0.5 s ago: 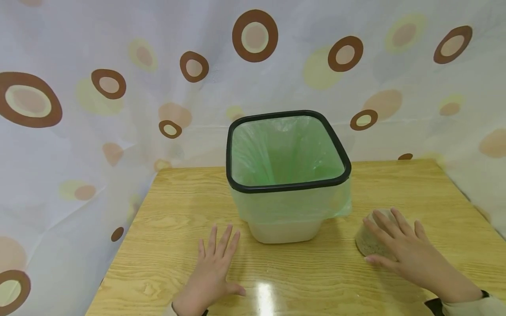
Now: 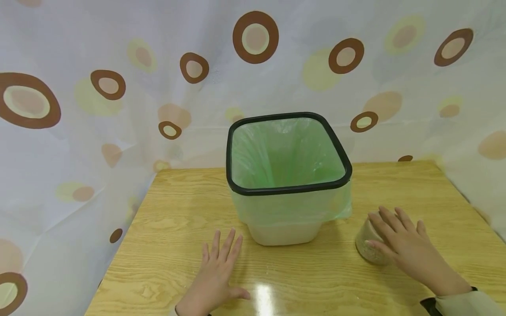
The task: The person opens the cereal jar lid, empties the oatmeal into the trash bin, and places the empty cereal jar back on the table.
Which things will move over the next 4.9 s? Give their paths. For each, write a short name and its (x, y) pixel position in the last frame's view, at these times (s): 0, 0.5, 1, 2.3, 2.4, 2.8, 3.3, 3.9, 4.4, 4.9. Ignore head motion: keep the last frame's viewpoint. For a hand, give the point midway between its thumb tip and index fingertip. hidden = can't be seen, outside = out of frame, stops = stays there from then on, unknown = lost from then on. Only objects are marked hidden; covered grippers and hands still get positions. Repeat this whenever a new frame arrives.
clear jar of oatmeal: (375, 241) (374, 241) (365, 242) (336, 253) (334, 253) (326, 256) (322, 259) (315, 261) (307, 260) (293, 260)
round beige jar lid: (384, 230) (382, 230) (375, 231) (343, 243) (340, 243) (331, 248) (326, 250) (319, 252) (309, 251) (296, 250)
left hand: (251, 261) (253, 260) (258, 256) (273, 260) (274, 260) (279, 262) (283, 262) (289, 263) (293, 263) (297, 259)
right hand: (369, 223) (369, 221) (359, 224) (330, 237) (327, 237) (319, 241) (314, 243) (308, 246) (299, 245) (286, 246)

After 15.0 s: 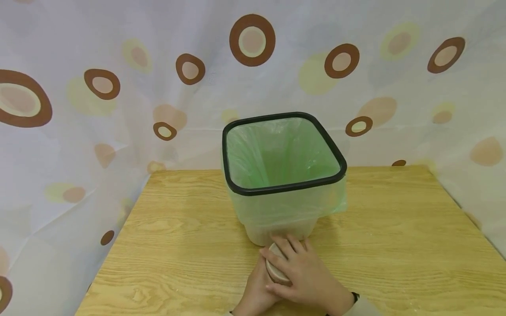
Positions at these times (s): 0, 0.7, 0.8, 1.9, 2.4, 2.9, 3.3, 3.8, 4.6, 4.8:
round beige jar lid: (283, 262) (283, 259) (282, 260) (295, 256) (304, 254) (314, 256) (319, 256) (321, 258) stops
right hand: (267, 261) (268, 254) (267, 256) (281, 252) (291, 250) (299, 249) (305, 250) (308, 251) (308, 254) (307, 255)

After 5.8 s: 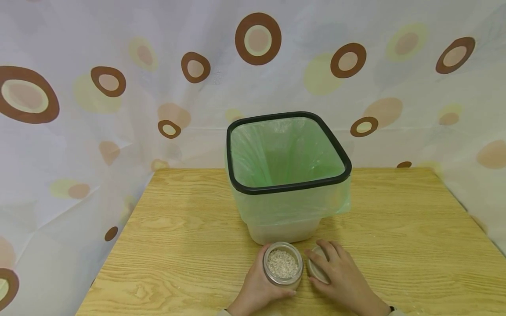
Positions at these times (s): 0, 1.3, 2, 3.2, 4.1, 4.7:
clear jar of oatmeal: (283, 266) (283, 266) (283, 266) (272, 264) (256, 257) (243, 251)
round beige jar lid: (324, 264) (324, 270) (325, 273) stops
left hand: (290, 262) (291, 262) (290, 263) (282, 260) (265, 251) (254, 245)
right hand: (310, 260) (310, 268) (311, 271) (328, 238) (341, 219) (353, 195)

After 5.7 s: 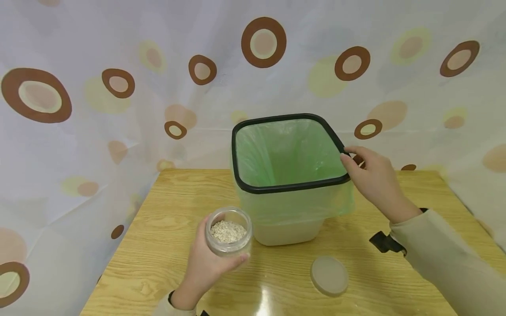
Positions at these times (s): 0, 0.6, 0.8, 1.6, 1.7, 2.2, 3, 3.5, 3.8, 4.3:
clear jar of oatmeal: (229, 235) (213, 214) (208, 204) (202, 155) (205, 151) (212, 144) (220, 137) (226, 137) (230, 136) (233, 136)
left hand: (241, 229) (224, 210) (221, 201) (215, 156) (218, 154) (224, 145) (231, 136) (237, 134) (242, 133) (248, 132)
right hand: (344, 152) (337, 139) (338, 142) stops

